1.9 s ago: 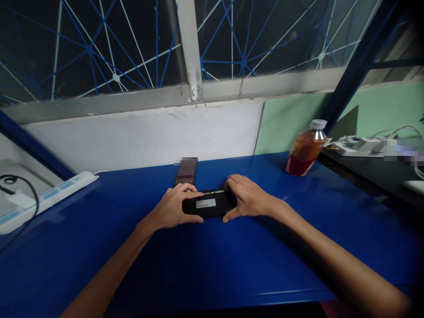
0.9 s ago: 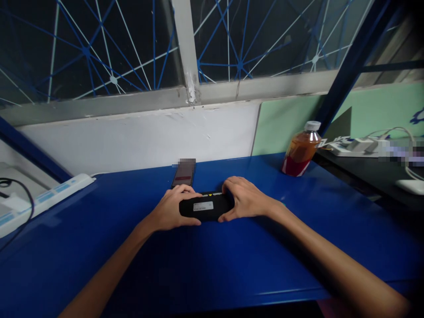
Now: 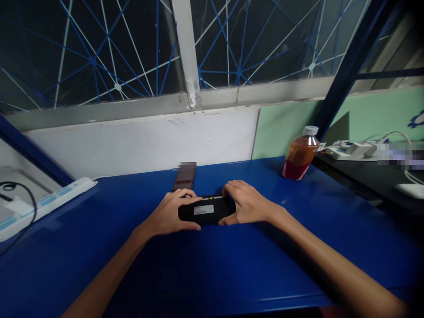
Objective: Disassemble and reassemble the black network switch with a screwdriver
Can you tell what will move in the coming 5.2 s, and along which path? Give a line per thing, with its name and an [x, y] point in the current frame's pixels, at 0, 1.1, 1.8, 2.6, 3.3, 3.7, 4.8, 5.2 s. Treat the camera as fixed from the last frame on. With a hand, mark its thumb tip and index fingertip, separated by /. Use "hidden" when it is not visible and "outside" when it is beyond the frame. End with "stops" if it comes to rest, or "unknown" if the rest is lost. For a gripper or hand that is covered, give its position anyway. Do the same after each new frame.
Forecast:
left hand: [200, 230]/[204, 200] [199, 226]/[202, 201] [188, 230]/[193, 196] [181, 227]/[184, 202] [182, 228]/[185, 203] [183, 228]/[186, 204] [183, 224]/[186, 201] [187, 226]/[194, 192]
right hand: [222, 226]/[226, 199] [221, 223]/[225, 199] [221, 221]/[221, 196] [223, 225]/[226, 199] [221, 226]/[226, 199] [221, 225]/[226, 200] [221, 223]/[224, 198] [223, 225]/[218, 191]

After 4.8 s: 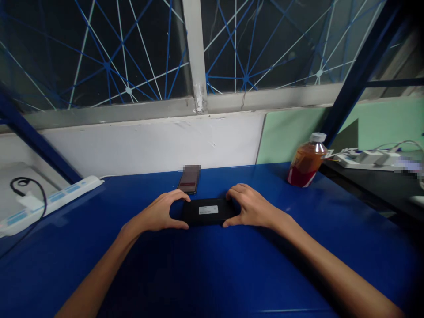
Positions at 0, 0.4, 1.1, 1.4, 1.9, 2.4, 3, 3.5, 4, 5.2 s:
green and black screwdriver: hidden hidden [264, 206] [263, 206] [251, 191] [249, 195] [250, 196] [249, 196] [248, 198] [250, 201]
left hand: [187, 227]/[190, 204] [190, 229]/[198, 195] [215, 231]/[219, 195] [230, 229]/[229, 196] [224, 198]/[218, 192] [216, 193]/[214, 195] [215, 196]/[216, 198] [212, 195]/[213, 197] [213, 197]/[215, 201] [217, 204]/[216, 191]
right hand: [225, 228]/[228, 203] [226, 230]/[222, 195] [262, 214]/[270, 207] [262, 207]/[268, 208] [253, 194]/[251, 195] [252, 198]/[247, 197] [253, 199]/[246, 196] [252, 199]/[246, 197] [251, 200]/[245, 198] [248, 205]/[246, 202]

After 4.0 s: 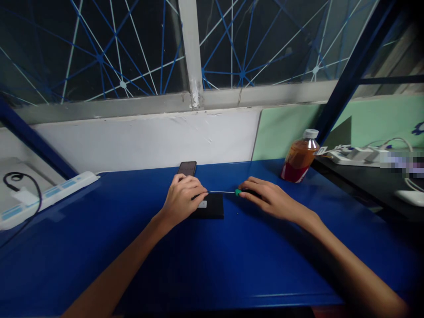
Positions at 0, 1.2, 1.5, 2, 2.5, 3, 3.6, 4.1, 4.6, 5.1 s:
black network switch: [201, 207] [201, 207] [201, 206] [199, 198] [200, 199] stops
green and black screwdriver: [241, 193] [243, 195] [251, 190] [258, 185] [256, 186] [255, 184] [255, 180] [254, 177] stops
left hand: [207, 191]/[209, 195] [210, 198]/[211, 186] [217, 225]/[216, 189] [213, 212]/[212, 178] [213, 215]/[214, 183] [213, 215]/[216, 186] [215, 219]/[219, 188] [214, 218]/[218, 187] stops
right hand: [244, 194]/[238, 193] [241, 199]/[239, 196] [250, 194]/[247, 190] [259, 188]/[255, 186] [255, 189]/[252, 187] [253, 188]/[254, 185] [257, 174]/[260, 171] [259, 171]/[265, 165] [261, 167]/[263, 171] [258, 174]/[260, 168]

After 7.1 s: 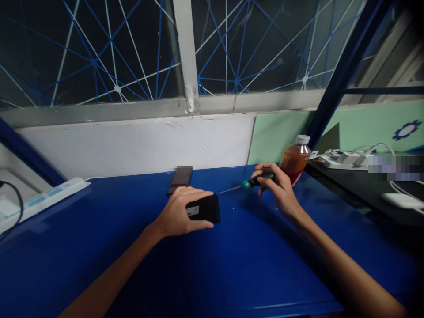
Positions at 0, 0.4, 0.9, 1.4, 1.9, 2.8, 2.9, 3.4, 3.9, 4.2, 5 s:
green and black screwdriver: [250, 184] [249, 183] [250, 183] [250, 182] [251, 180] [250, 182] [250, 182] [252, 180] [252, 181] [251, 180] [260, 185]
left hand: [213, 226]/[215, 195] [212, 225]/[214, 195] [213, 228]/[215, 197] [213, 224]/[214, 201] [213, 224]/[215, 202] [213, 224]/[214, 201] [213, 224]/[214, 200] [215, 227]/[216, 202] [215, 228]/[216, 202] [215, 227]/[215, 200] [215, 235]/[219, 206]

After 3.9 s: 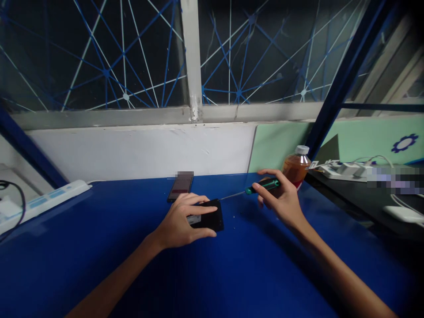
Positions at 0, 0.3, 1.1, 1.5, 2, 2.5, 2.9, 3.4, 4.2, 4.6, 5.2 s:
black network switch: [201, 217] [201, 216] [199, 225] [198, 225] [194, 225] [194, 225] [194, 225] [194, 225] [197, 221] [198, 212] [197, 214]
green and black screwdriver: [254, 189] [252, 189] [262, 193] [260, 199] [257, 199] [256, 202] [255, 203] [255, 203] [258, 197] stops
left hand: [216, 236]/[217, 209] [216, 234]/[216, 207] [216, 243]/[220, 214] [215, 242]/[220, 213] [219, 246]/[222, 216] [227, 237]/[229, 230] [229, 234]/[230, 237] [227, 229]/[229, 233] [218, 235]/[220, 203] [215, 225]/[217, 196] [215, 225]/[217, 196]
right hand: [255, 186]/[259, 174] [256, 185]/[261, 169] [262, 184]/[264, 179] [258, 190]/[262, 189] [254, 192]/[259, 190] [253, 189]/[261, 189] [252, 189]/[260, 189] [257, 190]/[264, 188] stops

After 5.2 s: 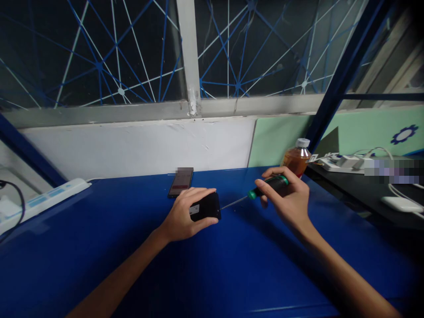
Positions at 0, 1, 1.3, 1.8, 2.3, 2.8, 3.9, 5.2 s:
left hand: [216, 219]/[218, 191] [216, 215]/[215, 187] [217, 213]/[215, 187] [218, 211]/[216, 185] [219, 211]/[217, 184] [218, 215]/[218, 188] stops
right hand: [258, 182]/[266, 179] [262, 182]/[265, 172] [264, 179]/[266, 175] [270, 176]/[267, 169] [266, 176]/[266, 169] [264, 176]/[265, 173] [267, 176]/[265, 174] [266, 179]/[266, 170]

